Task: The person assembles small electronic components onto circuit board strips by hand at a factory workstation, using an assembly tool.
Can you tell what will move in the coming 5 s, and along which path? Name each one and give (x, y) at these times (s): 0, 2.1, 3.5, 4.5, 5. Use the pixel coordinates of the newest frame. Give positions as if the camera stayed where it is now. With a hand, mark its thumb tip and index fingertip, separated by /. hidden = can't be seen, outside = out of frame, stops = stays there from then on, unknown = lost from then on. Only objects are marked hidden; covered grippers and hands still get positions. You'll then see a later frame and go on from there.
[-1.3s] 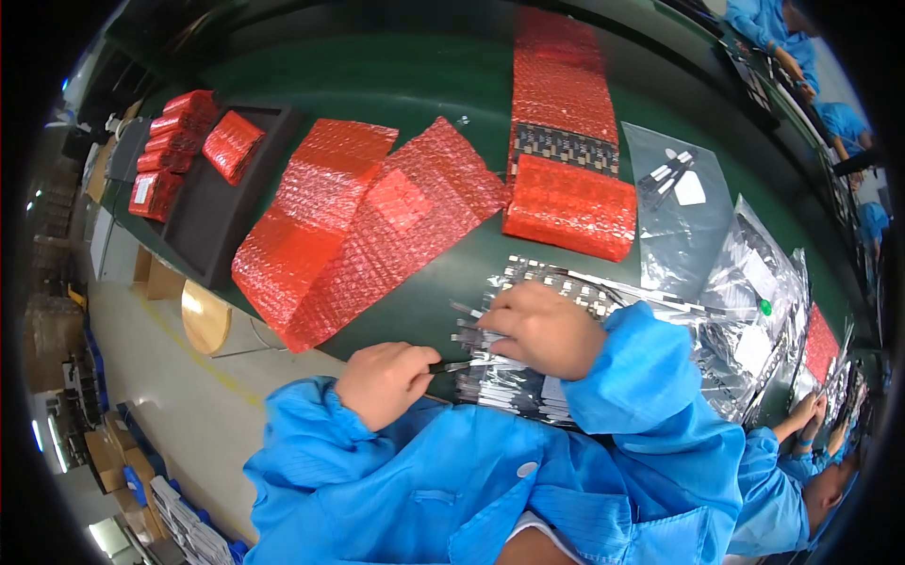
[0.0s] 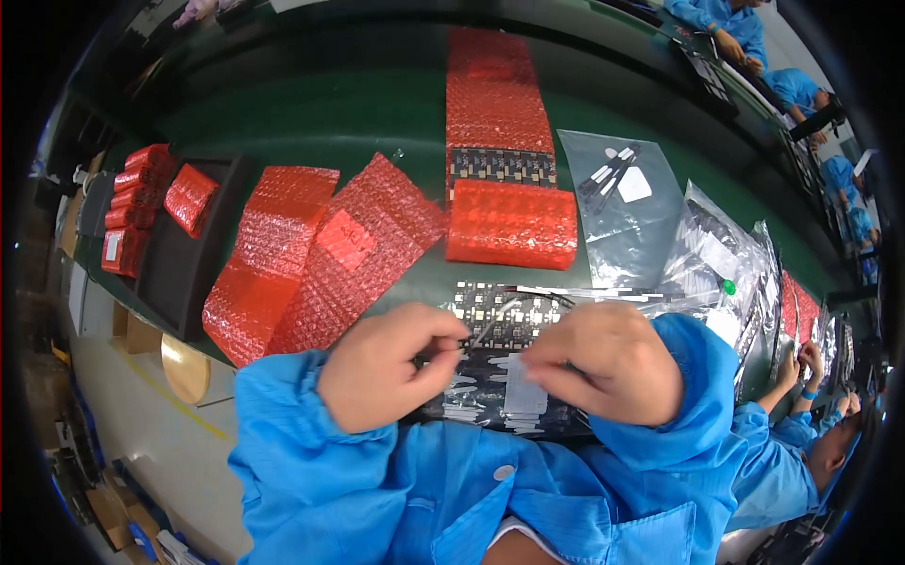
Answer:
black flex cable with white labels: (509, 304) hidden hidden (581, 275) (581, 275)
right hand: (533, 379)/(527, 363) (487, 290)/(499, 288) (480, 292)/(493, 291) (639, 490)/(644, 473) (569, 385)/(575, 332)

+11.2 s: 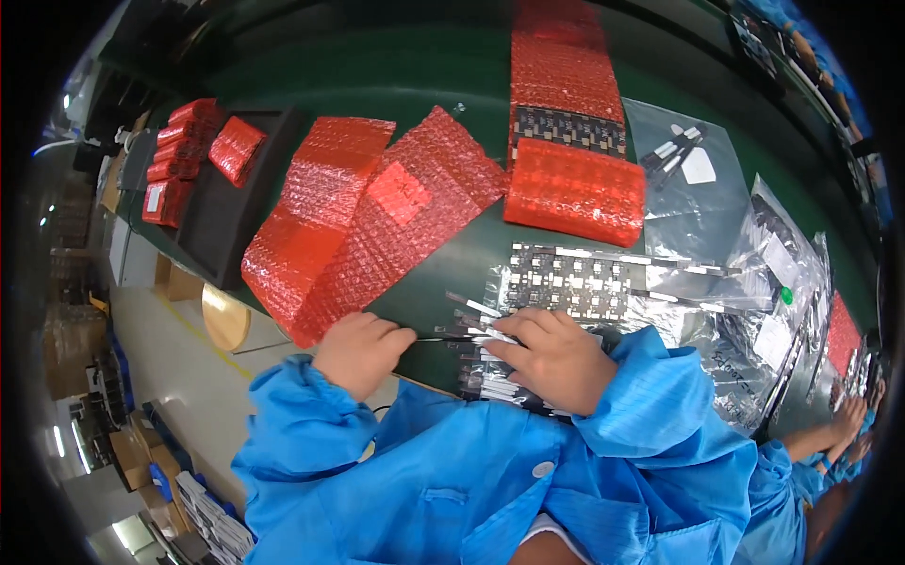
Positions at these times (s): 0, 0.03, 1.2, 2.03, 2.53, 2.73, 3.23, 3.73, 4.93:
black flex cable with white labels: (467, 339) (464, 338) (639, 282) (612, 292) stops
left hand: (387, 349)/(399, 330) (381, 352)/(393, 332) (593, 293)/(592, 279) (584, 315)/(595, 299) stops
right hand: (516, 373)/(493, 340) (517, 374)/(494, 340) (626, 287)/(628, 283) (613, 295)/(618, 297) stops

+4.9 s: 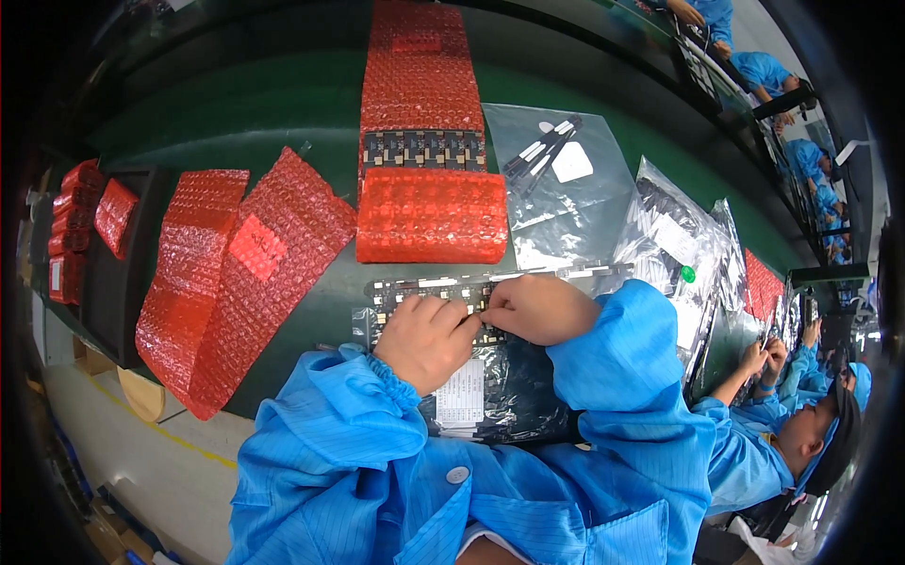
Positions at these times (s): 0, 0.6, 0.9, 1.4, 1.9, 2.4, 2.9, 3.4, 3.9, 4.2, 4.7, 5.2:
black flex cable with white labels: (485, 311) (488, 309) (487, 309) (487, 309) (486, 310) (486, 314) (485, 318) (489, 307) (484, 312) (505, 304) (565, 292) (565, 292)
left hand: (462, 341)/(475, 322) (461, 341)/(477, 322) (464, 342)/(474, 322) (462, 342)/(478, 323) (462, 340)/(477, 323) (461, 341)/(476, 324) (460, 342)/(476, 324) (459, 339)/(477, 323) (454, 340)/(474, 323) (346, 351)/(347, 326) (327, 389)/(320, 361) (285, 392)/(280, 365)
right hand: (489, 317)/(498, 313) (493, 313)/(498, 309) (492, 312)/(499, 309) (492, 313)/(499, 310) (491, 313)/(498, 310) (491, 315)/(499, 312) (490, 316)/(499, 312) (492, 313)/(499, 308) (487, 313)/(495, 309) (500, 318)/(508, 305) (410, 409)/(384, 377) unknown

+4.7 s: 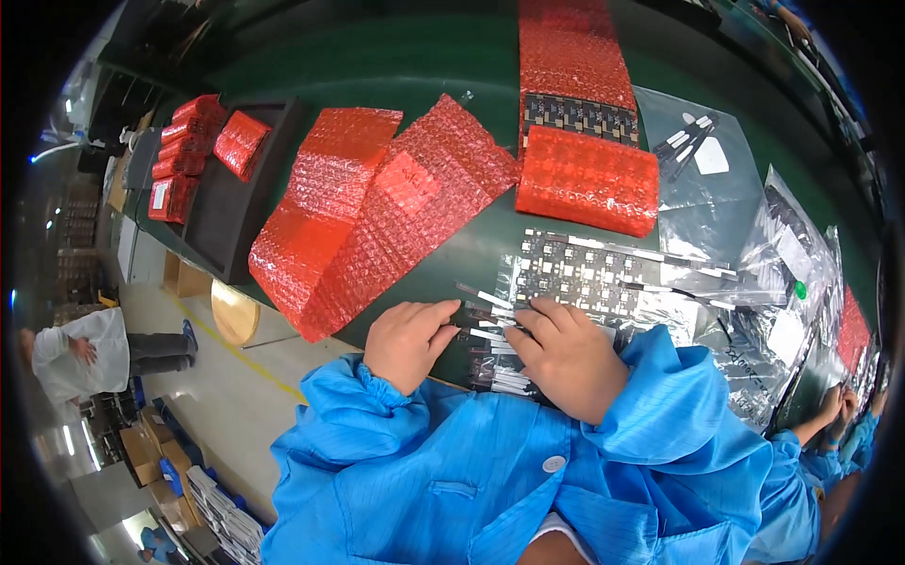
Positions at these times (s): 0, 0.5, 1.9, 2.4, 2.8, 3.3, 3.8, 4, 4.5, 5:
black flex cable with white labels: (488, 325) (481, 329) (626, 298) (641, 287) (640, 284) (639, 287) (655, 281) (655, 280) (605, 282) (600, 284)
left hand: (450, 334)/(451, 305) (410, 327)/(411, 299) (522, 371)/(539, 352) (551, 334)/(559, 288) (539, 325)/(546, 283) (526, 325)/(545, 309) (544, 337)/(568, 314) (549, 316)/(566, 293) (577, 306)/(589, 289) (573, 308)/(593, 287)

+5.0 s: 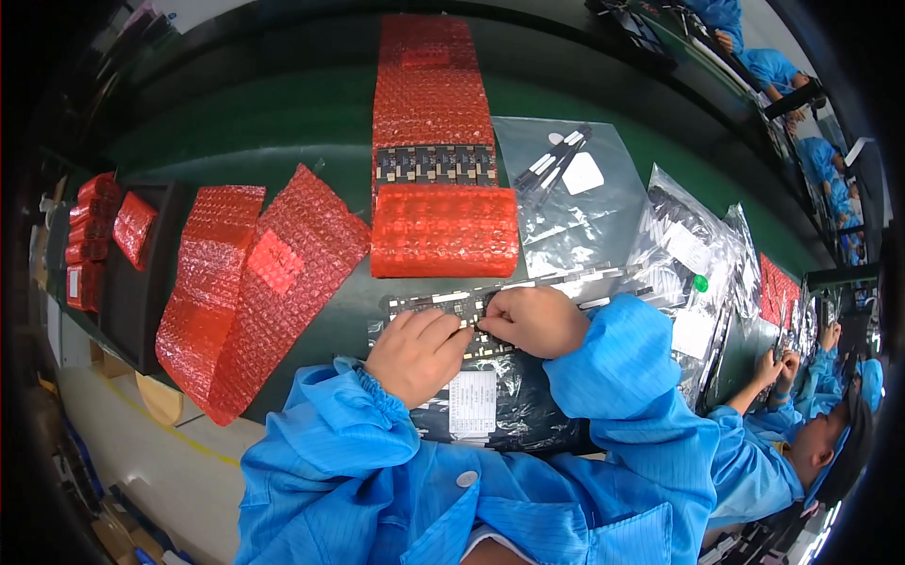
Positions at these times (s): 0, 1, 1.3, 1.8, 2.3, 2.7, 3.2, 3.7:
black flex cable with white labels: (478, 325) (479, 326) (479, 327) (478, 328) (578, 304) stops
black flex cable with white labels: hidden hidden hidden hidden (398, 403) (396, 402) (368, 416) (367, 411)
left hand: (453, 355)/(468, 333) (452, 354)/(469, 335) (455, 352)/(469, 335) (449, 352)/(463, 336) (331, 413)/(327, 383) (344, 425)/(341, 404) (307, 438)/(306, 429) (316, 433)/(315, 415)
right hand: (483, 325)/(494, 320) (483, 325)/(496, 319) (484, 327)/(497, 322) (481, 329)/(491, 324) (478, 360)/(476, 334) (454, 400)/(440, 374) (442, 409)/(415, 377) (462, 443)/(435, 410)

